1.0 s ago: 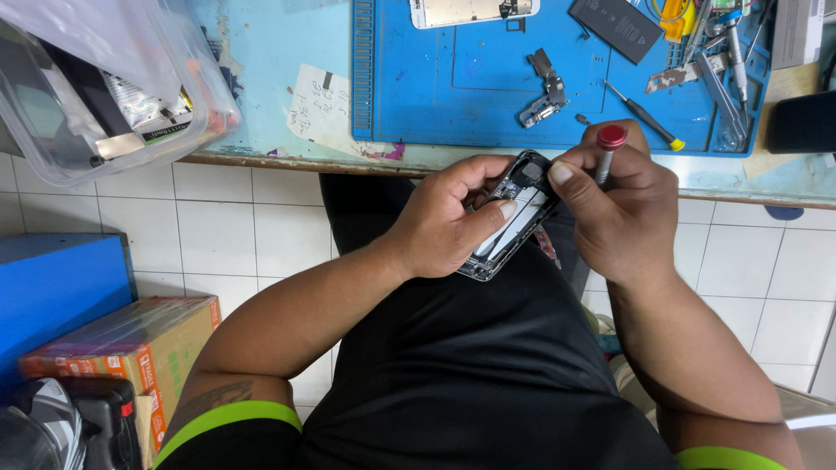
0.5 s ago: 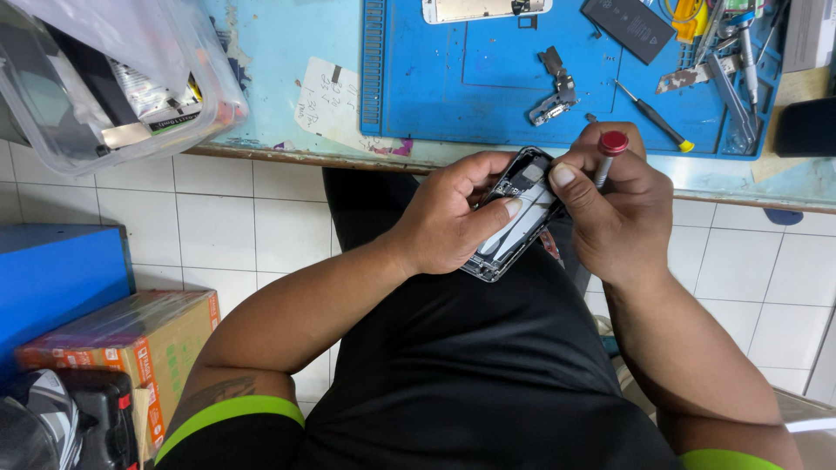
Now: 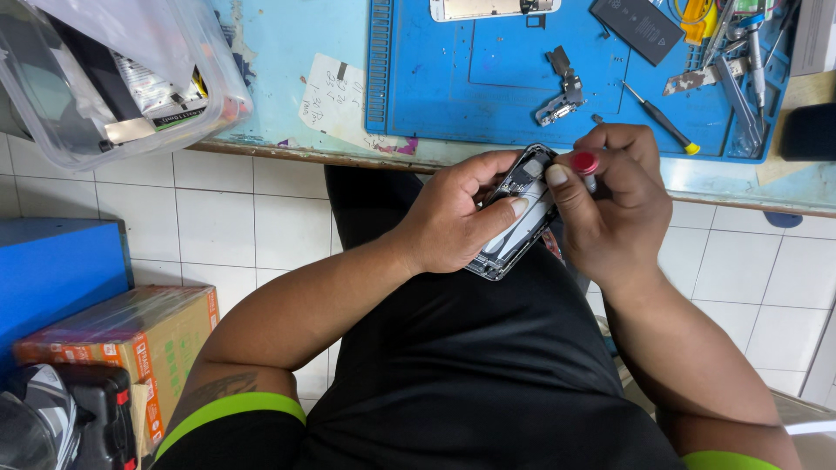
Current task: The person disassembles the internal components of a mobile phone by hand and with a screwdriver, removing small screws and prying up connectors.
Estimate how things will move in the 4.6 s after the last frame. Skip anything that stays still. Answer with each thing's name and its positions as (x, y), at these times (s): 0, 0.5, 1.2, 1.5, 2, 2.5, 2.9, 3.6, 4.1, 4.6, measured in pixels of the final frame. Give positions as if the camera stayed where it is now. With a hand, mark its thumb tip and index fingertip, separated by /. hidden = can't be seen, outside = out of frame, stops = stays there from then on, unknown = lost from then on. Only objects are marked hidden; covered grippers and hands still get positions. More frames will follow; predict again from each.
silver screwdriver with red cap: (589, 178) (564, 192) (594, 158) (585, 153) (590, 156) (577, 167) (579, 175) (583, 176) (593, 176) (572, 214)
left hand: (519, 205)/(535, 158) (519, 181)/(526, 177) (518, 182)/(520, 186) (518, 183)/(522, 183) (524, 183)/(527, 180) (525, 179)/(526, 181) (526, 181)/(533, 166) (526, 188)/(533, 173) (528, 198)/(541, 170) (517, 220)/(547, 152)
right hand: (552, 167)/(564, 170) (545, 175)/(560, 163) (561, 166)/(565, 162) (555, 160)/(563, 168) (558, 163)/(568, 166) (552, 161)/(567, 163) (553, 172)/(564, 173) (551, 192)/(555, 178) (554, 195)/(560, 178) (543, 184)/(562, 165)

